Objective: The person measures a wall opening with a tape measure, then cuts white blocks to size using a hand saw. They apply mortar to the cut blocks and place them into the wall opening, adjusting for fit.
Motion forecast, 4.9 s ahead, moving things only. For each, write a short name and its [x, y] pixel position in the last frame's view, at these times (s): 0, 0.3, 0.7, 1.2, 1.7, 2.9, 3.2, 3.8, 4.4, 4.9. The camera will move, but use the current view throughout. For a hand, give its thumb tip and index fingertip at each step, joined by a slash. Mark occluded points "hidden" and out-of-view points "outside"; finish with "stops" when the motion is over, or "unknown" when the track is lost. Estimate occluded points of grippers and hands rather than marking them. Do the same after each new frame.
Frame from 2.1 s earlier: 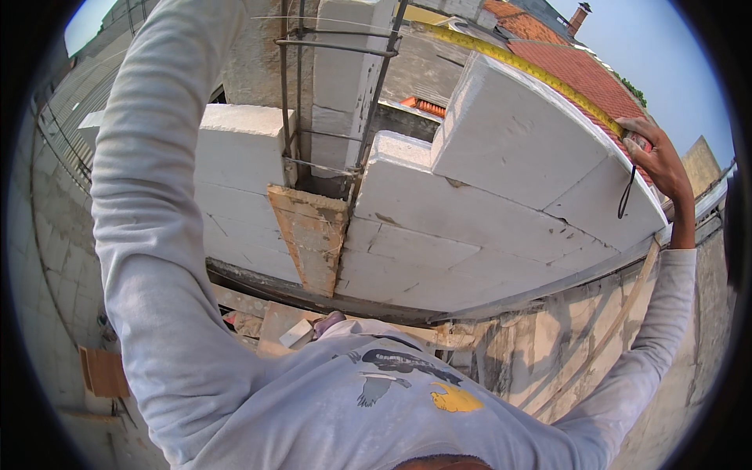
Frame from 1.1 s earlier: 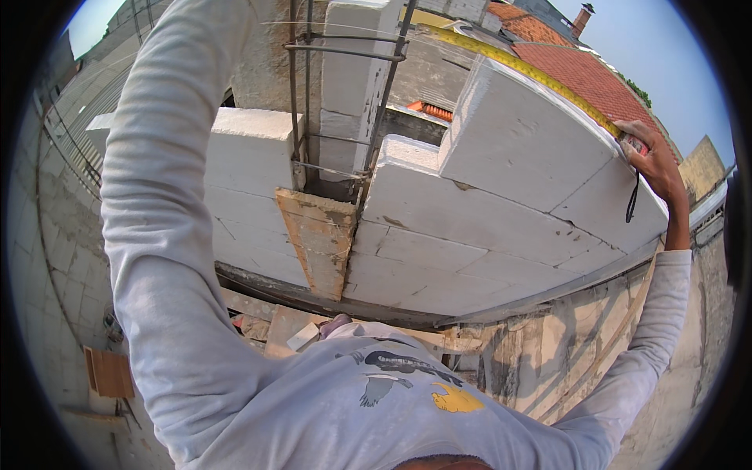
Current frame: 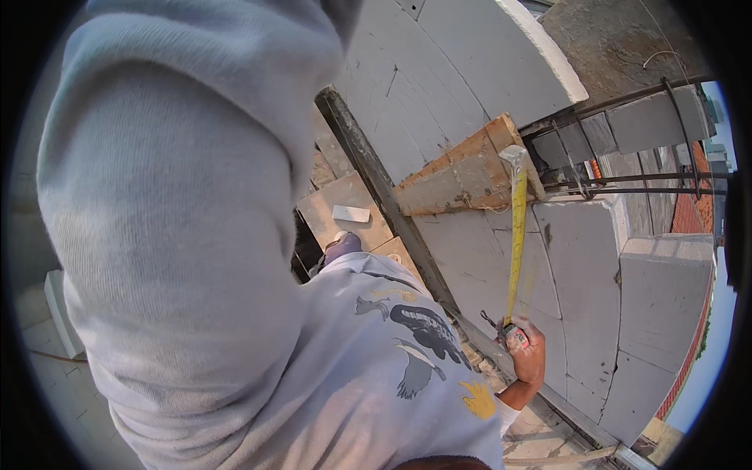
yellow tape measure with red case: [515, 337] [434, 261] [255, 250] [200, 284] [169, 254] [168, 228] [166, 226] [168, 224] [168, 224] [176, 227]
right hand: [507, 339]/[508, 324] [423, 261]/[417, 252] [256, 256]/[256, 243] [188, 284]/[190, 275] [182, 217]/[186, 215] [174, 194]/[175, 193] [175, 193]/[173, 190] [177, 192]/[175, 190] [176, 194]/[175, 191] [182, 196]/[181, 193]

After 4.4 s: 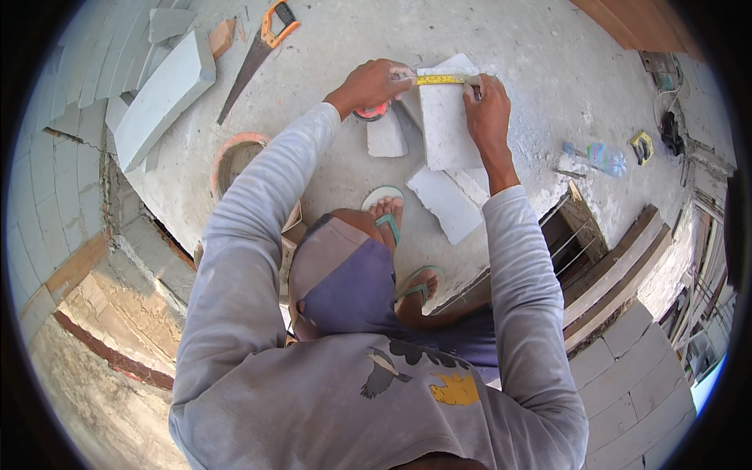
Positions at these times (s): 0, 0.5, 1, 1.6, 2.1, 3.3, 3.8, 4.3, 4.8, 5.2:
yellow tape measure with red case: [371, 109] [379, 143] [395, 200] [359, 194] [330, 189] stops
hand saw with orange handle: [259, 53] [259, 53] [259, 53] [259, 53] [330, 17] [493, 156] [489, 158] [492, 166] [485, 165] [473, 227]
white block: [448, 122] [448, 122] [448, 122] [448, 122] [448, 122] [470, 131] [467, 128] stops
left hand: [412, 84]/[411, 83] [419, 118]/[411, 110] [421, 194]/[418, 184] [355, 169]/[340, 161] [403, 141]/[386, 110] [482, 76]/[462, 65] stops
right hand: [468, 90]/[473, 81] [471, 119]/[477, 111] [467, 193]/[474, 179] [300, 45]/[290, 35] [371, 18]/[382, 12] [478, 201]/[498, 183] [475, 196]/[491, 176] [480, 217]/[498, 195] [474, 205]/[486, 189] [466, 255]/[480, 236]

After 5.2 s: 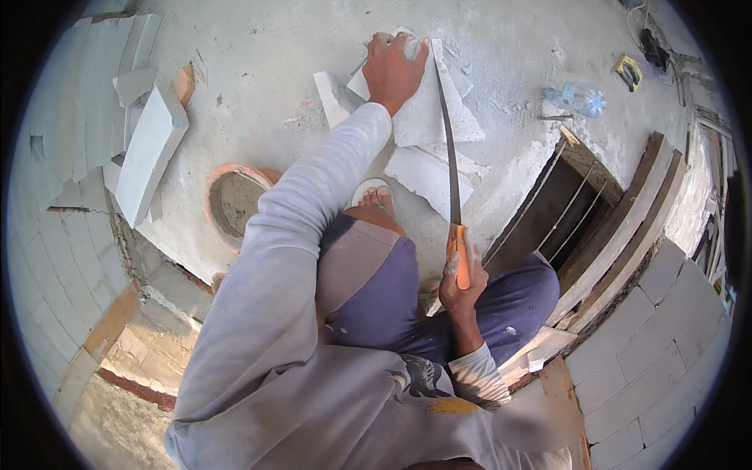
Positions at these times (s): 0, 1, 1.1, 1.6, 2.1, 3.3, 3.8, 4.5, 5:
hand saw with orange handle: [455, 200] [454, 202] [451, 147] [466, 97] [467, 183] [460, 133] [472, 158] [469, 157] [484, 91]
white block: [421, 100] [421, 104] [424, 103] [437, 57] [431, 61] [436, 66] [440, 65] [446, 59] [454, 53]
left hand: [426, 47]/[407, 42] [426, 43]/[407, 34] [426, 43]/[407, 35] [432, 23]/outside [427, 28]/[400, 3] [427, 24]/[407, 0] [428, 27]/[405, 3] [439, 25]/outside [442, 24]/outside
right hand: [454, 231]/[467, 208] [452, 232]/[468, 211] [451, 204]/[467, 183] [469, 152]/[485, 129] [469, 204]/[482, 183] [459, 173]/[474, 150] [462, 209]/[484, 184] [467, 196]/[481, 176] [477, 146]/[495, 116]

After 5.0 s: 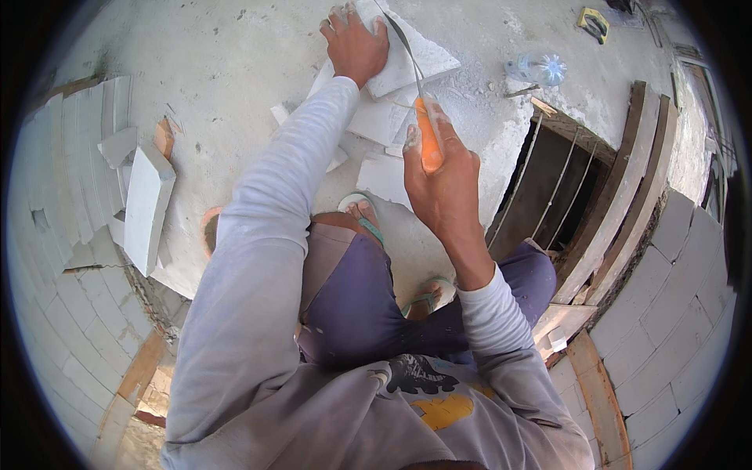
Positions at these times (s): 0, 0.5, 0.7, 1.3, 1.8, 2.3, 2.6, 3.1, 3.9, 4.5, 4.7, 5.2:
hand saw with orange handle: [418, 88] [416, 92] [414, 40] [434, 112] [429, 68] [442, 162] [426, 132] [437, 138] [437, 109] [452, 193] [435, 120] [447, 194]
white block: [387, 55] [387, 66] [392, 62] [394, 67] [395, 65] [384, 66] [385, 68] [385, 62] [395, 66] stops
left hand: [375, 26]/[344, 7] [389, 37]/[366, 13] [395, 35]/[374, 10] [398, 38]/[373, 11] [399, 33]/[374, 8] [390, 33]/[367, 8] [388, 34]/[365, 9] [390, 31]/[368, 7] [394, 34]/[372, 9] [402, 35]/[374, 7] stops
right hand: [424, 147]/[439, 110] [421, 135]/[439, 106] [414, 88]/[428, 70] [438, 160]/[456, 130] [421, 121]/[443, 94] [427, 212]/[442, 179] [411, 180]/[433, 146] [424, 187]/[445, 155] [421, 181]/[442, 154] [452, 228]/[466, 199] [439, 189]/[453, 160] [446, 227]/[462, 199]

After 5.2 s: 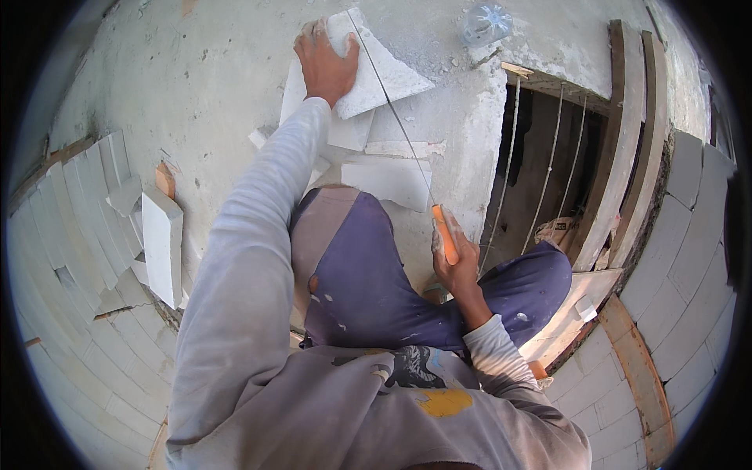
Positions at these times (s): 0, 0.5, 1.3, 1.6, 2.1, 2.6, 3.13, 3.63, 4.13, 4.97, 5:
hand saw with orange handle: [425, 182] [400, 114] [421, 173] [435, 193] [397, 133] [390, 107] [398, 95] [395, 103] [415, 122] stops
white block: [357, 68] [361, 66] [353, 69] [352, 71] [347, 74] [349, 72] [290, 92] [260, 150] outside hidden hidden
left hand: [352, 35]/[320, 15] [355, 38]/[323, 20] [351, 39]/[319, 20] [350, 41]/[320, 20] [348, 35]/[319, 16] [351, 38]/[317, 17] [253, 74]/[272, 58] [220, 127]/[256, 100] outside/[480, 430] unknown
right hand: [431, 215]/[441, 184] [417, 182]/[426, 149] [425, 211]/[434, 185] [445, 241]/[455, 217] [410, 172]/[418, 147] [412, 143]/[417, 126] [436, 130]/[424, 135] [418, 168]/[455, 127] outside unknown

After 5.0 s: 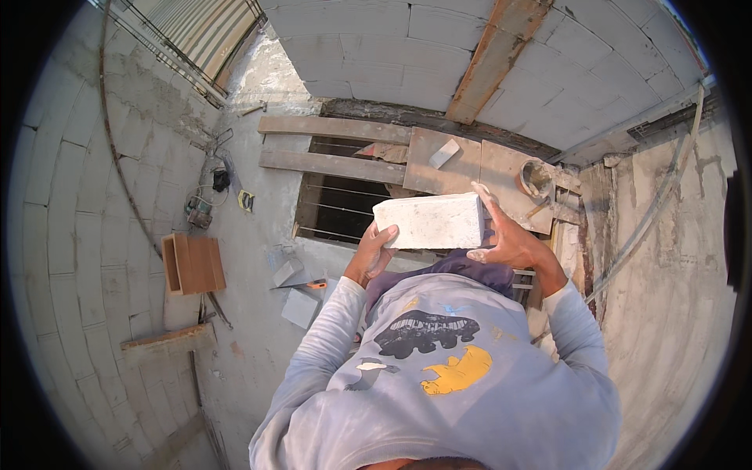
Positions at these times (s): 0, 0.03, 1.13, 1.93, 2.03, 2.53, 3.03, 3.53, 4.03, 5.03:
white block: [429, 222] [437, 212] [590, 26] hidden hidden outside outside outside stops
left hand: [394, 227]/[399, 212] [403, 217]/[404, 198] [551, 7]/[551, 12] [578, 5]/[574, 4] [576, 3]/[571, 3] outside unknown
right hand: [471, 253]/[475, 190] [478, 239]/[484, 179] [613, 42]/[605, 5] unknown

